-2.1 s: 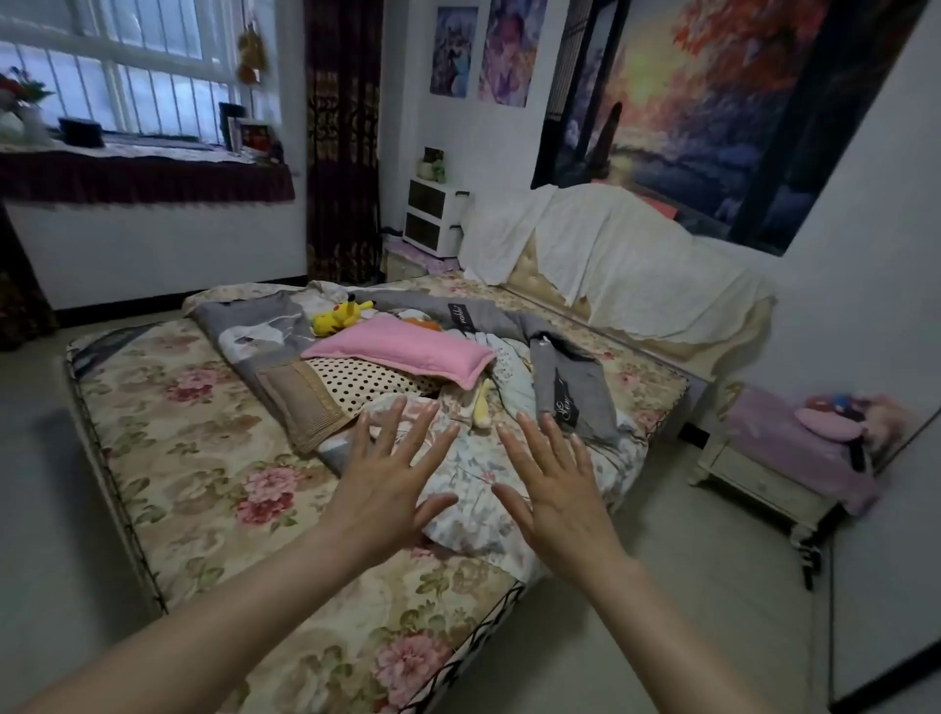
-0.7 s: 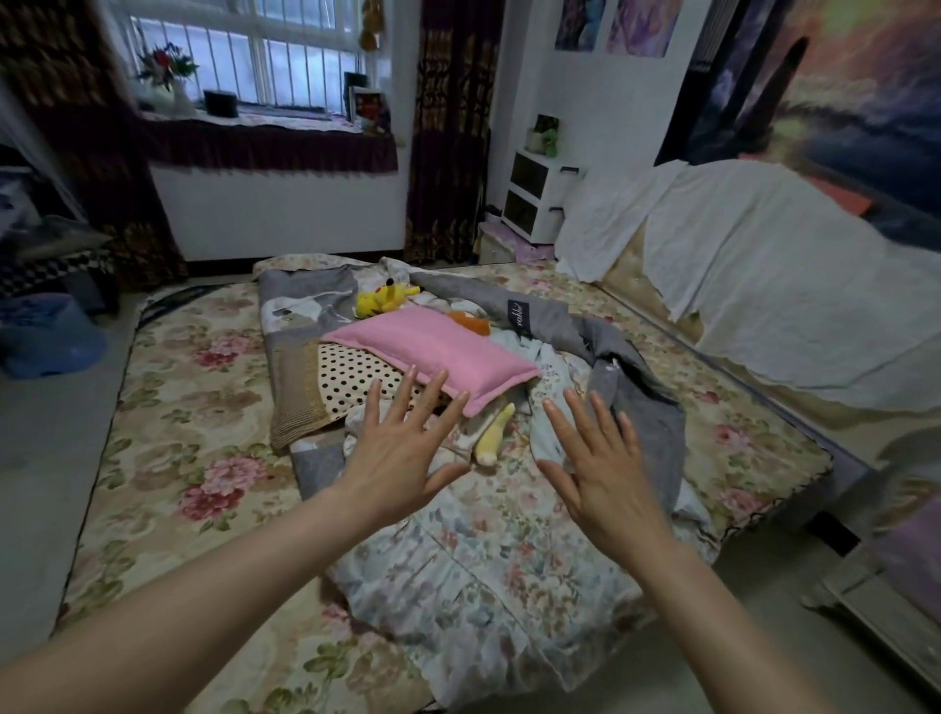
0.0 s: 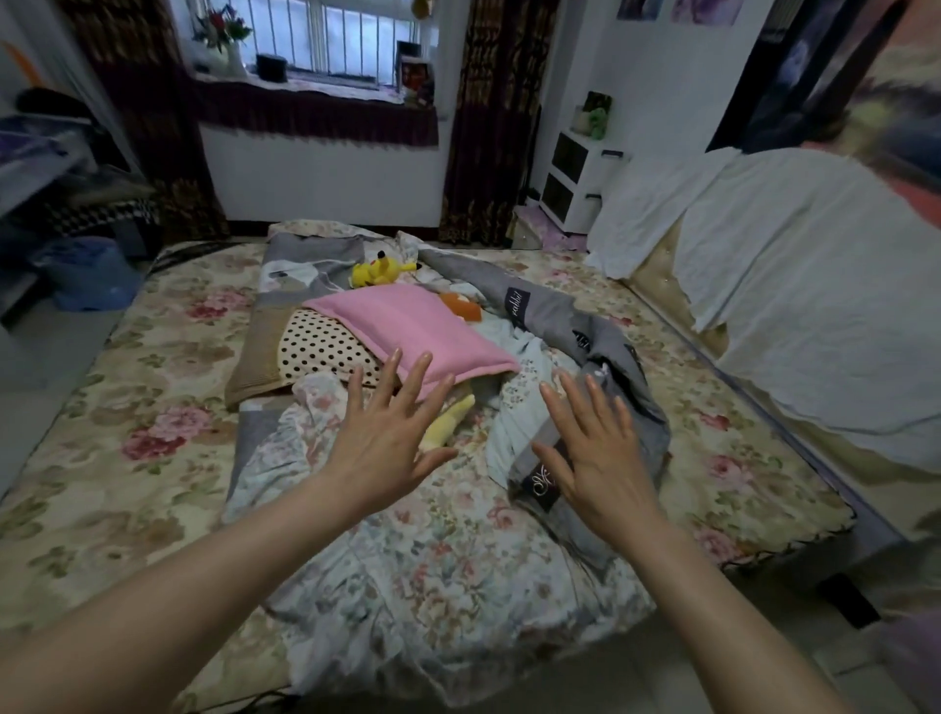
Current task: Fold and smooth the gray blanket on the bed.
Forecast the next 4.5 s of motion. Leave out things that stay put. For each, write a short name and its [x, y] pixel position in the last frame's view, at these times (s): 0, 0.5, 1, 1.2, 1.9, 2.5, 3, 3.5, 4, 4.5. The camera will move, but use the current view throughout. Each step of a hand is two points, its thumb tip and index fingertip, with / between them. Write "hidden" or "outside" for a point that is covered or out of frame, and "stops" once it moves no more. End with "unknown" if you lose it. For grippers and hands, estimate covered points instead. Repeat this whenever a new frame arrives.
gray rabbit-print blanket: [595, 353] [595, 353] [595, 353] [595, 353] [595, 353] [595, 353] [608, 394] [607, 405] [648, 383] [729, 374]
left hand: [457, 445]/[447, 380] [563, 421]/[553, 365] [586, 380]/[577, 327] [612, 374]/[595, 326] [687, 392]/[659, 358] [654, 427]/[619, 411] [610, 465]/[596, 437] [603, 496]/[597, 467] [681, 458]/[679, 430] [839, 429]/[827, 413]
right hand: [540, 438]/[549, 381] [628, 420]/[634, 371] [644, 366]/[641, 327] [662, 361]/[654, 323] [716, 379]/[703, 347] [652, 431]/[642, 392] [633, 451]/[627, 429] [642, 479]/[625, 473] [711, 441]/[706, 437] [834, 400]/[834, 399]

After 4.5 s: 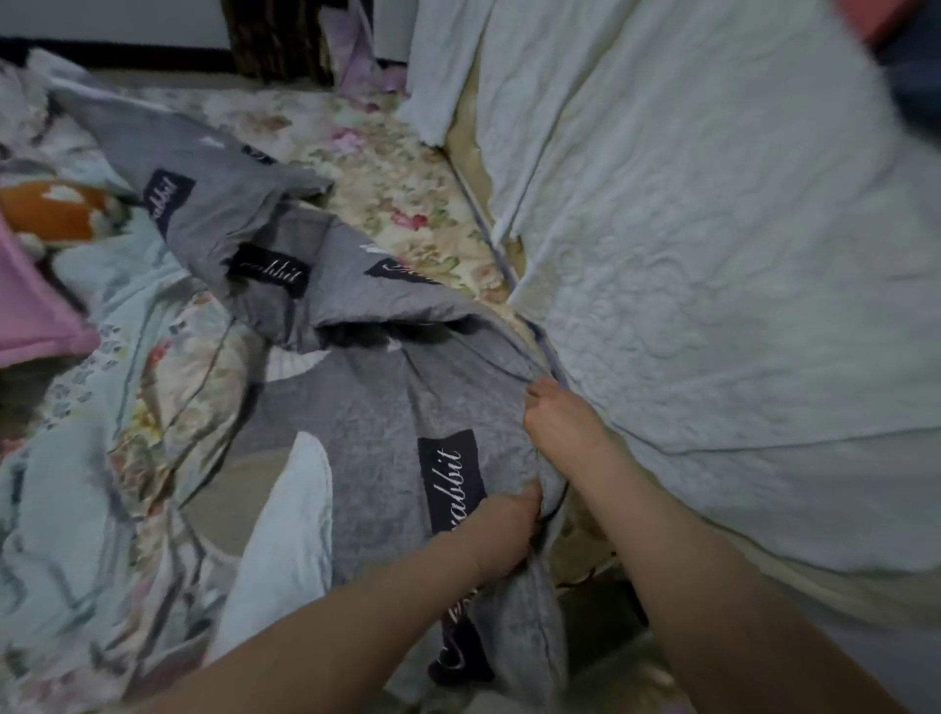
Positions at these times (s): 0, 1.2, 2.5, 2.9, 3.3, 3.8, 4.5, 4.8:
gray rabbit-print blanket: [360, 397] [509, 385] [380, 205] stops
left hand: [528, 521]/[534, 473] [562, 449]/[571, 399] [437, 330]/[438, 291] [401, 286]/[397, 239] [400, 227]/[397, 183] [385, 167]/[384, 124] [316, 171]/[330, 144] [328, 209]/[338, 184]
right hand: [555, 444]/[547, 448] [559, 483]/[582, 462] [461, 369]/[472, 306] [461, 302]/[457, 246] [450, 300]/[440, 243] [440, 272]/[426, 224] [371, 284]/[371, 245] [357, 332]/[356, 297]

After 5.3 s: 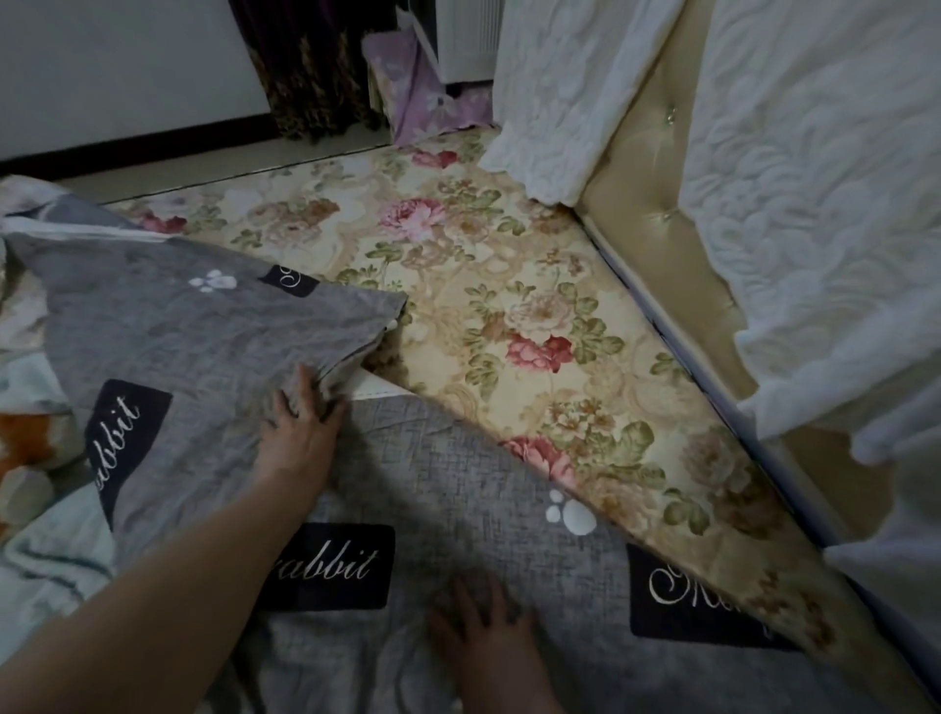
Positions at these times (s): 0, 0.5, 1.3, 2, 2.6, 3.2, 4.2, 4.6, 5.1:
gray rabbit-print blanket: [390, 486] [478, 325] [524, 277] [549, 315] [561, 374] [550, 413] [556, 482] [584, 509] [589, 599]
left hand: [317, 427]/[341, 388] [303, 219]/[302, 211] [552, 356]/[550, 320] [557, 371]/[548, 340] [620, 512]/[602, 475] [603, 543]/[586, 496] [595, 542]/[583, 497] [676, 654]/[633, 581] outside
right hand: [455, 705]/[452, 668] [627, 351]/[616, 320] [583, 382]/[594, 364] [580, 379]/[591, 349] [639, 500]/[649, 457] [640, 529]/[645, 490] [635, 530]/[637, 489] [814, 676]/[807, 621] outside

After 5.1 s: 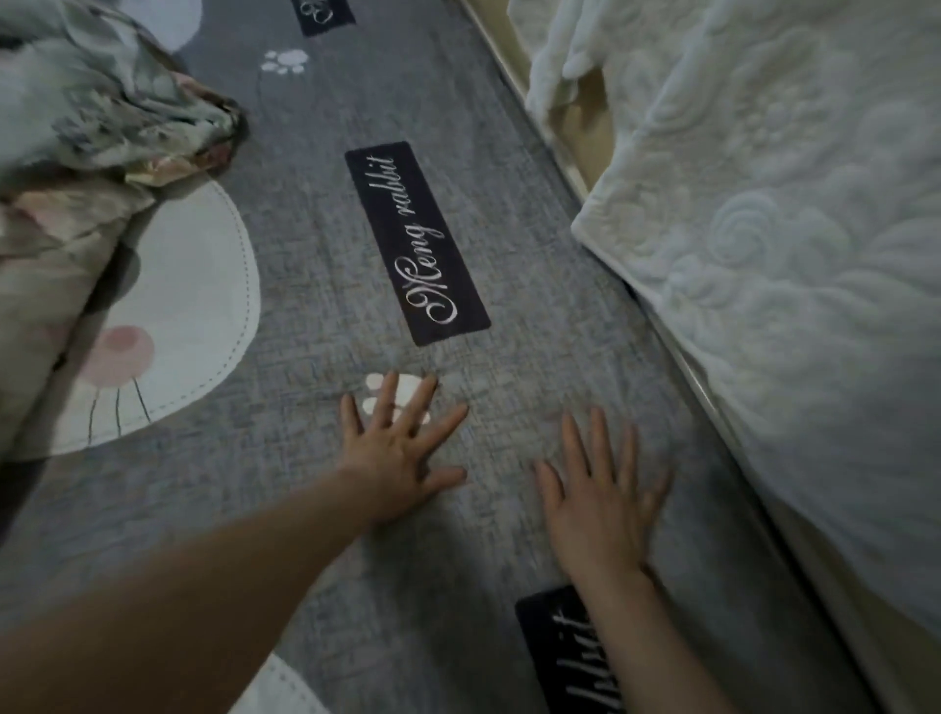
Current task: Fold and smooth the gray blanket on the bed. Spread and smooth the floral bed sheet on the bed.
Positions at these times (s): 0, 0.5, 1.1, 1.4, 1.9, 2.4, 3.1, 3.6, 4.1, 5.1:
gray rabbit-print blanket: [412, 346] [470, 424] [456, 467] [448, 433] [399, 347] stops
floral bed sheet: [66, 258] [66, 258] [66, 258] [66, 258] outside outside outside outside outside outside
left hand: [465, 465]/[462, 400] outside/[566, 623] outside outside outside outside outside outside outside outside
right hand: [553, 464]/[579, 421] [705, 681]/[742, 623] outside outside outside outside outside outside outside unknown

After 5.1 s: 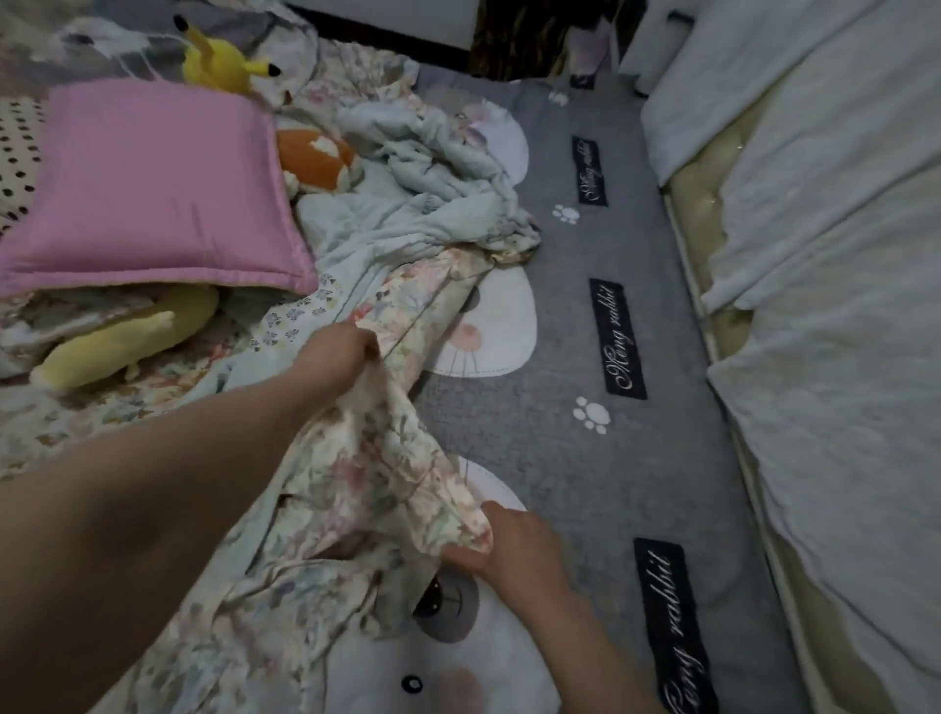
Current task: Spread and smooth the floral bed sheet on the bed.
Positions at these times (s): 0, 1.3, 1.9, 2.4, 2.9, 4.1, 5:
floral bed sheet: [338, 515] [533, 626] [636, 656] outside outside [642, 666] [646, 691]
left hand: [361, 356]/[372, 354] [631, 537]/[616, 507] [859, 474]/[836, 462] outside [918, 669]/[889, 650] [787, 664]/[782, 654] [795, 656]/[801, 649]
right hand: [433, 539]/[471, 522] outside outside outside outside outside outside

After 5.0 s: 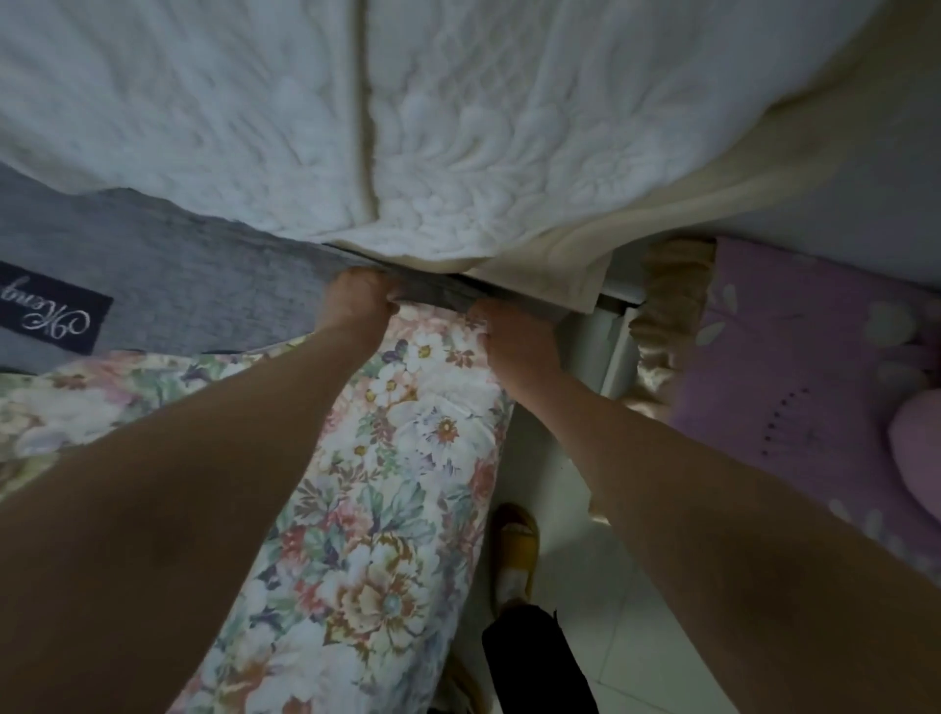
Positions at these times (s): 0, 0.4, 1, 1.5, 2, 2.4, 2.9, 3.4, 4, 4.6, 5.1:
floral bed sheet: [368, 515] [295, 549] [148, 547] [194, 490] [166, 415] [199, 402] [100, 410] [73, 397] [33, 336] [48, 319] [2, 304]
left hand: [391, 305]/[395, 284] [258, 328]/[262, 302] outside/[9, 379] [127, 366]/[139, 344] [64, 203]/[64, 209] [132, 251]/[130, 222] [45, 325]/[39, 294] outside outside outside outside
right hand: [485, 327]/[472, 303] [378, 332]/[368, 319] [182, 353]/[184, 358] [202, 358]/[221, 358] [197, 225]/[197, 228] [179, 307]/[172, 275] [77, 319]/[74, 299] [66, 314]/[54, 290] [70, 313]/[42, 272] outside [9, 228]/outside

